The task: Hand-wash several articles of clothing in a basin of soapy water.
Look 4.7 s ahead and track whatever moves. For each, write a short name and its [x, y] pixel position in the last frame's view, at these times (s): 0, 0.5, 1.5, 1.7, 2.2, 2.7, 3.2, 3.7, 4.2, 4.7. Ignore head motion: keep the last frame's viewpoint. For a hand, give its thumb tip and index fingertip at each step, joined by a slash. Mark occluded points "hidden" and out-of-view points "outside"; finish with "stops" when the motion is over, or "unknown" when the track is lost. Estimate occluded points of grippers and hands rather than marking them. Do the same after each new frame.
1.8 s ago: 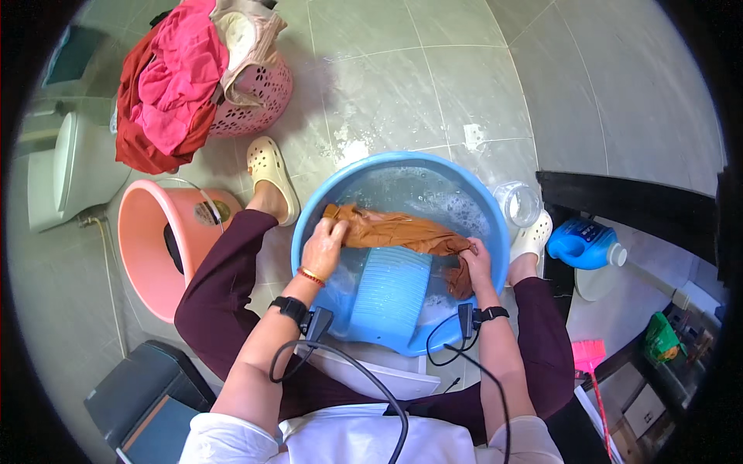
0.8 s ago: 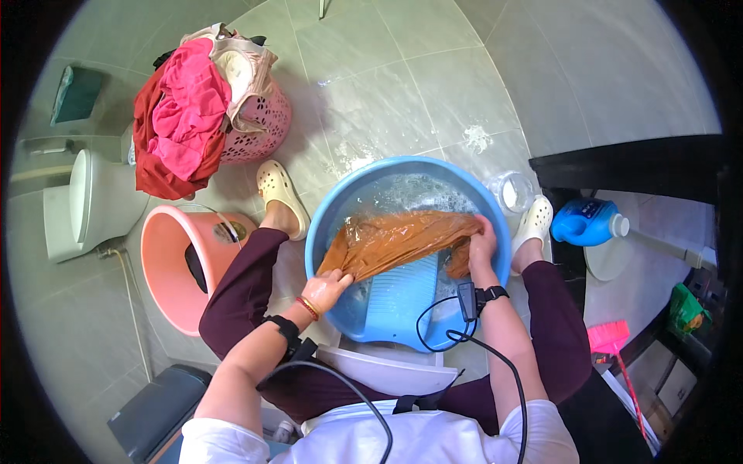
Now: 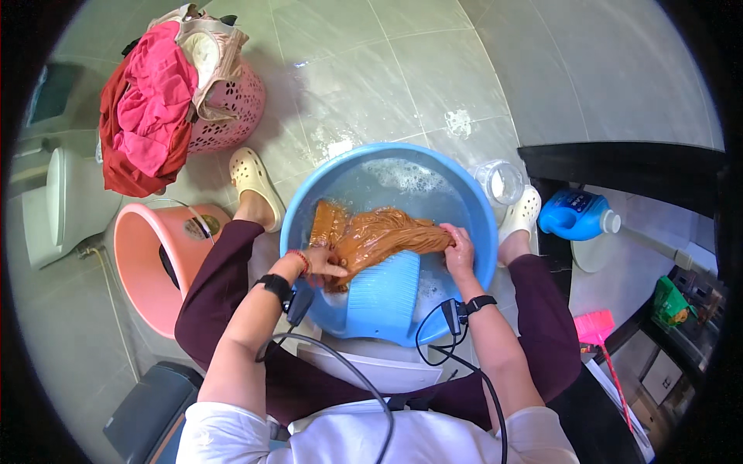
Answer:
orange-brown garment: [381, 235] [389, 233] [392, 265] [386, 262] [341, 243] [340, 246] [339, 253] [340, 244] [339, 245] [376, 256]
left hand: [344, 272]/[336, 262] [341, 230]/[330, 214] [364, 263]/[363, 240] [379, 249]/[376, 226] [384, 266]/[385, 250] [376, 289]/[377, 273] [383, 290]/[382, 283] [388, 251]/[385, 244] [387, 269]/[381, 263] [360, 245]/[350, 235]
right hand: [453, 244]/[445, 224] [453, 230]/[452, 212] [432, 270]/[427, 249] [408, 254]/[412, 235] [392, 265]/[394, 254] [390, 295]/[389, 278] [391, 286]/[393, 279] [392, 255]/[396, 251] [394, 263]/[398, 260] [373, 270]/[370, 244]

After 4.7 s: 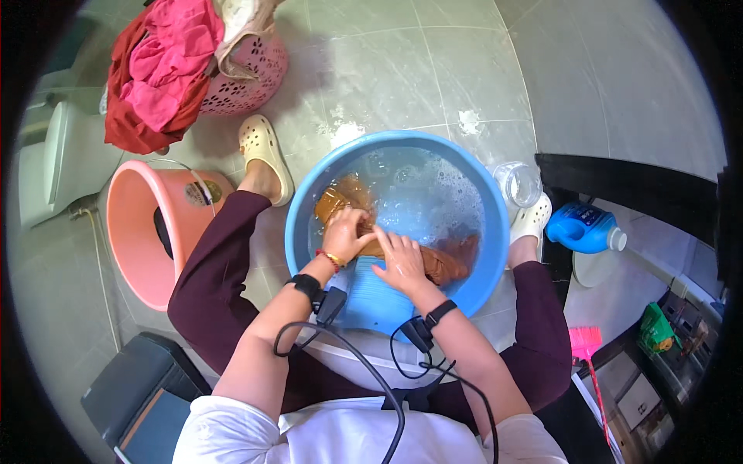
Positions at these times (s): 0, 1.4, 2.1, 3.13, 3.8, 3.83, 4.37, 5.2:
orange-brown garment: [389, 244] [438, 245] [442, 252] [443, 252] [412, 248] [412, 246] [410, 227] [422, 252]
left hand: [374, 231]/[365, 219] [408, 219]/[393, 197] [387, 226]/[384, 212] [386, 264]/[384, 250] [389, 208]/[382, 209] [386, 204]/[380, 206] [396, 220]/[397, 195] [412, 238]/[409, 225]
right hand: [384, 258]/[385, 230] [402, 264]/[395, 250] [397, 235]/[403, 232] [394, 252]/[399, 246] [441, 262]/[451, 238] [447, 261]/[455, 238] [408, 231]/[420, 200] [421, 241]/[425, 226]

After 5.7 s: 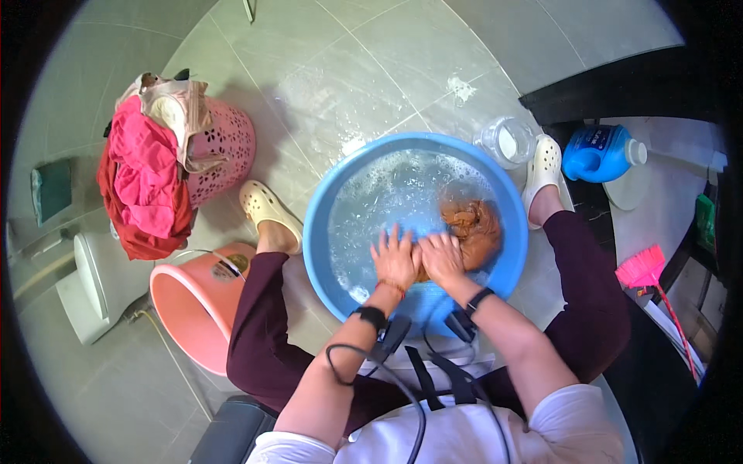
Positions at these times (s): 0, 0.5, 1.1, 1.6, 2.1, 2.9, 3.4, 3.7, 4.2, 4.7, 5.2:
orange-brown garment: [467, 238] [468, 240] [472, 233] [468, 237] [460, 231] [426, 220] [422, 195] [419, 197] [419, 235] [420, 230] [436, 308]
left hand: [415, 247]/[408, 231] [423, 291]/[420, 273] [417, 227]/[404, 211] [416, 268]/[411, 260] [406, 269]/[406, 255] [394, 235]/[383, 200] [396, 201]/[377, 192] [380, 207]/[374, 213] [358, 245]/[373, 234] [411, 271]/[407, 261] [390, 264]/[458, 248]
right hand: [424, 251]/[425, 242] [427, 278]/[427, 271] [424, 234]/[426, 229] [421, 262]/[424, 259] [413, 264]/[419, 259] [440, 250]/[437, 225] [427, 202]/[431, 188] [433, 199]/[440, 188] [390, 236]/[372, 229] [419, 283]/[408, 280] [471, 357]/[422, 332]

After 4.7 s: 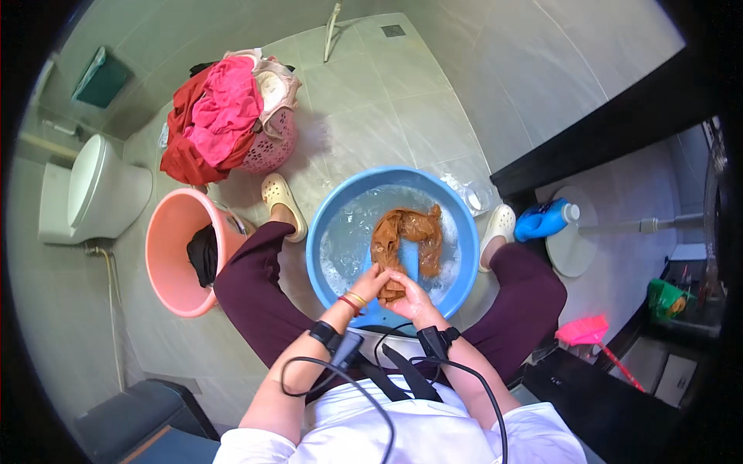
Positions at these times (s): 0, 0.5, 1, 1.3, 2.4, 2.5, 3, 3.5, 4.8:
orange-brown garment: [401, 238] [412, 259] [405, 231] [398, 234] [414, 238] [416, 238] [409, 240] [423, 270] [360, 256]
left hand: [386, 268]/[382, 267] [387, 228]/[430, 230] [404, 237]/[394, 233] [391, 232]/[390, 234] [428, 255]/[429, 258] [431, 271]/[430, 267] [415, 274]/[409, 281] [417, 275]/[425, 222] [332, 222]/[345, 219]
right hand: [393, 273]/[384, 271] [436, 286]/[401, 273] [413, 274]/[410, 253] [403, 265]/[420, 239] [391, 313]/[388, 307] [389, 321]/[388, 315] [382, 316]/[382, 314] [442, 248]/[441, 238] [409, 252]/[393, 248]

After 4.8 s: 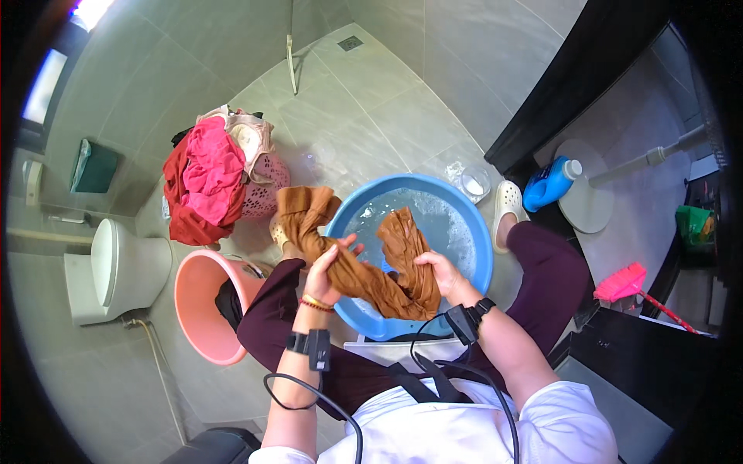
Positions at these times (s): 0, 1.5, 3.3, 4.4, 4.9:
orange-brown garment: [369, 273] [376, 234] [386, 222] [357, 258] [386, 227]
left hand: [332, 247]/[345, 241] [377, 230]/[379, 230] [396, 241]/[395, 238] [369, 270]/[364, 260] [387, 254]/[392, 262]
right hand: [417, 256]/[402, 255] [405, 283]/[402, 276] [394, 312]/[388, 306] [444, 249]/[440, 238] [386, 326]/[389, 319]

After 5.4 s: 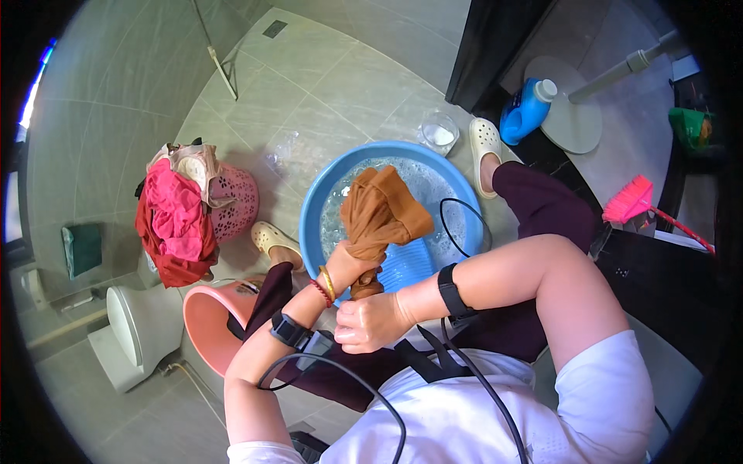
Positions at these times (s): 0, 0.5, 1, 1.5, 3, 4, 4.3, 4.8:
orange-brown garment: [377, 226] [384, 233] [338, 245] [203, 245] [228, 318] stops
bright pink garment: [174, 209] [174, 209] [174, 209] [174, 209] [174, 209] [349, 225] [381, 201] [392, 192]
left hand: [385, 256]/[383, 249] [385, 261]/[386, 252] [307, 236]/[314, 234] [210, 267]/[208, 257] [211, 225]/[173, 214] [329, 251]/[314, 221] [348, 231]/[326, 212] [435, 218]/[421, 192]
right hand: [359, 341]/[360, 333] [364, 335]/[362, 329] [408, 237]/[406, 254] [437, 224]/[432, 231] [454, 236]/[454, 238] [399, 213]/[371, 188] [457, 198]/[459, 173] [434, 244]/[433, 214]

